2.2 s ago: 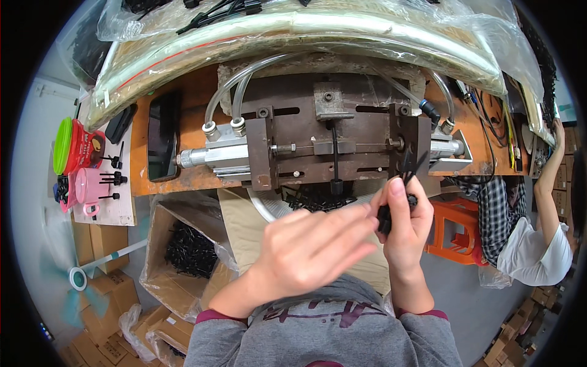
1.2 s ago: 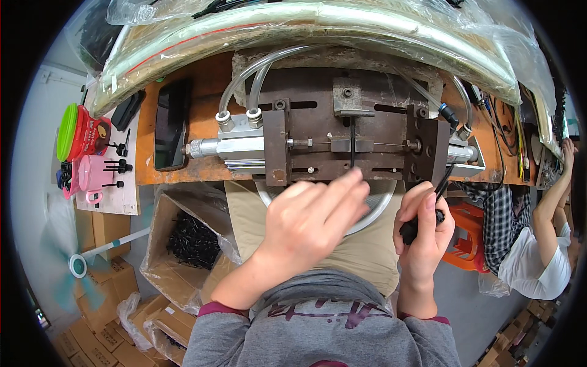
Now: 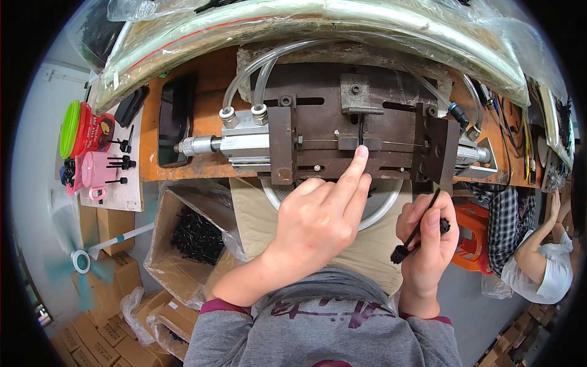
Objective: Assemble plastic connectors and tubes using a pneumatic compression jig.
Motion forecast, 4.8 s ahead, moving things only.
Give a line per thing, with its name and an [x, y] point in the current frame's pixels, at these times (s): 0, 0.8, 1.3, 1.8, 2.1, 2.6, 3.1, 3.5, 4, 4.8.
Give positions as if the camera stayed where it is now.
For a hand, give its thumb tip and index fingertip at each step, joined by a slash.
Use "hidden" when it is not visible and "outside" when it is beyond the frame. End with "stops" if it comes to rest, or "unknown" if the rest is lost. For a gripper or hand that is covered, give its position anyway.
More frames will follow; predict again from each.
bunch of black plastic tubes with connectors: [420, 227] [436, 245] [468, 223] [374, 160] [363, 148] hidden hidden hidden hidden hidden
left hand: [355, 197]/[359, 179] [359, 204]/[362, 183] [360, 203]/[362, 180] outside outside outside [274, 4]/outside outside outside [322, 65]/[311, 20]
right hand: [430, 210]/[416, 217] [469, 238]/[433, 205] [481, 245]/[456, 195] [366, 198]/[366, 186] [366, 184]/[362, 173] [361, 170]/[369, 149] outside outside outside [436, 18]/outside

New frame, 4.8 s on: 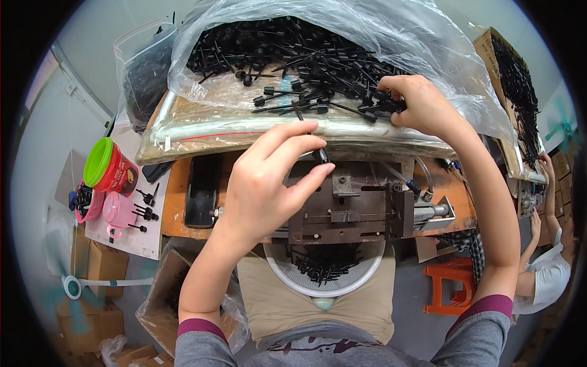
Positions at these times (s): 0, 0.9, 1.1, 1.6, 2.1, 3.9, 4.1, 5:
bunch of black plastic tubes with connectors: [392, 103] [445, 99] [443, 159] [401, 235] [369, 259] [420, 245] [413, 250] [403, 238]
black plastic tube with connector: [312, 139] [348, 222] [347, 218] [346, 217] hidden hidden hidden hidden
left hand: [325, 169]/[321, 144] [345, 258]/[347, 245] [344, 255]/[346, 242] [335, 255]/[346, 240] [364, 305]/[364, 263] [341, 261]/[347, 248] [342, 256]/[347, 242] [345, 261]/[348, 245]
right hand: [399, 115]/[388, 90] [442, 95]/[435, 87] [438, 153]/[434, 144] [395, 230]/[389, 227] [371, 262]/[369, 243] [403, 242]/[420, 237] [393, 249]/[410, 245] [403, 244]/[420, 230]

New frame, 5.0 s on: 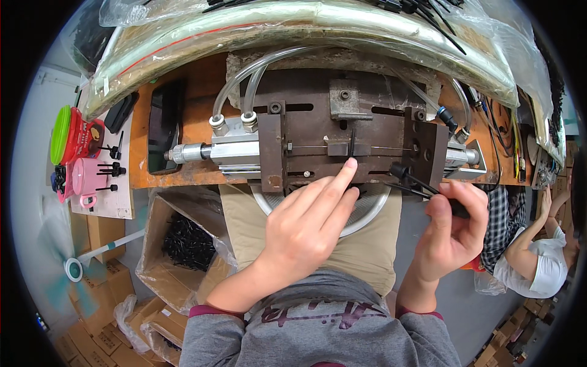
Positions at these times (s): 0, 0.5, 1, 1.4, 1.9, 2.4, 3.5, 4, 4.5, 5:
bunch of black plastic tubes with connectors: [429, 191] [417, 217] [455, 206] [451, 185] [381, 177] [350, 158] hidden hidden hidden hidden
bunch of black plastic tubes with connectors: hidden hidden hidden hidden hidden hidden outside outside [400, 154] [439, 196]
black plastic tube with connector: hidden hidden [353, 171] [350, 151] [351, 163] hidden hidden hidden hidden hidden
left hand: [346, 210]/[351, 191] [351, 214]/[356, 193] [354, 223]/[355, 203] [345, 199]/[350, 183] [343, 215]/[347, 200] [348, 280]/[345, 254] [347, 274]/[341, 260] [346, 274]/[340, 261] [337, 219]/[346, 187] [341, 209]/[350, 191]
right hand: [427, 198]/[454, 185] [442, 197]/[448, 162] [456, 201]/[475, 169] [480, 224]/[467, 187] [369, 213]/[382, 198] [351, 199]/[353, 189] outside outside [385, 145]/[375, 149] [422, 196]/[426, 185]

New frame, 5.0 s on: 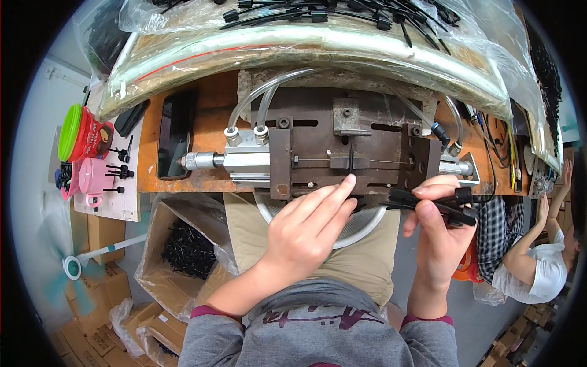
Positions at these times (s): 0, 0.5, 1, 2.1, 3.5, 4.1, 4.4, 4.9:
bunch of black plastic tubes with connectors: [431, 204] [431, 215] [407, 228] [412, 236] [396, 204] [427, 214] [442, 217] [388, 196]
black plastic tube with connector: [351, 170] [350, 165] [351, 191] hidden hidden hidden hidden hidden
left hand: [341, 218]/[350, 201] [342, 212]/[349, 194] [365, 281]/[370, 238] [357, 223]/[357, 201] [363, 251]/[376, 233] [340, 217]/[350, 198] [341, 209]/[349, 192] [343, 215]/[349, 199]
right hand: [416, 204]/[419, 194] [432, 212]/[425, 206] [422, 215]/[409, 213] [403, 207]/[412, 191] [377, 213]/[381, 189] [403, 212]/[435, 188] [420, 252]/[458, 191] [372, 218]/[385, 202]

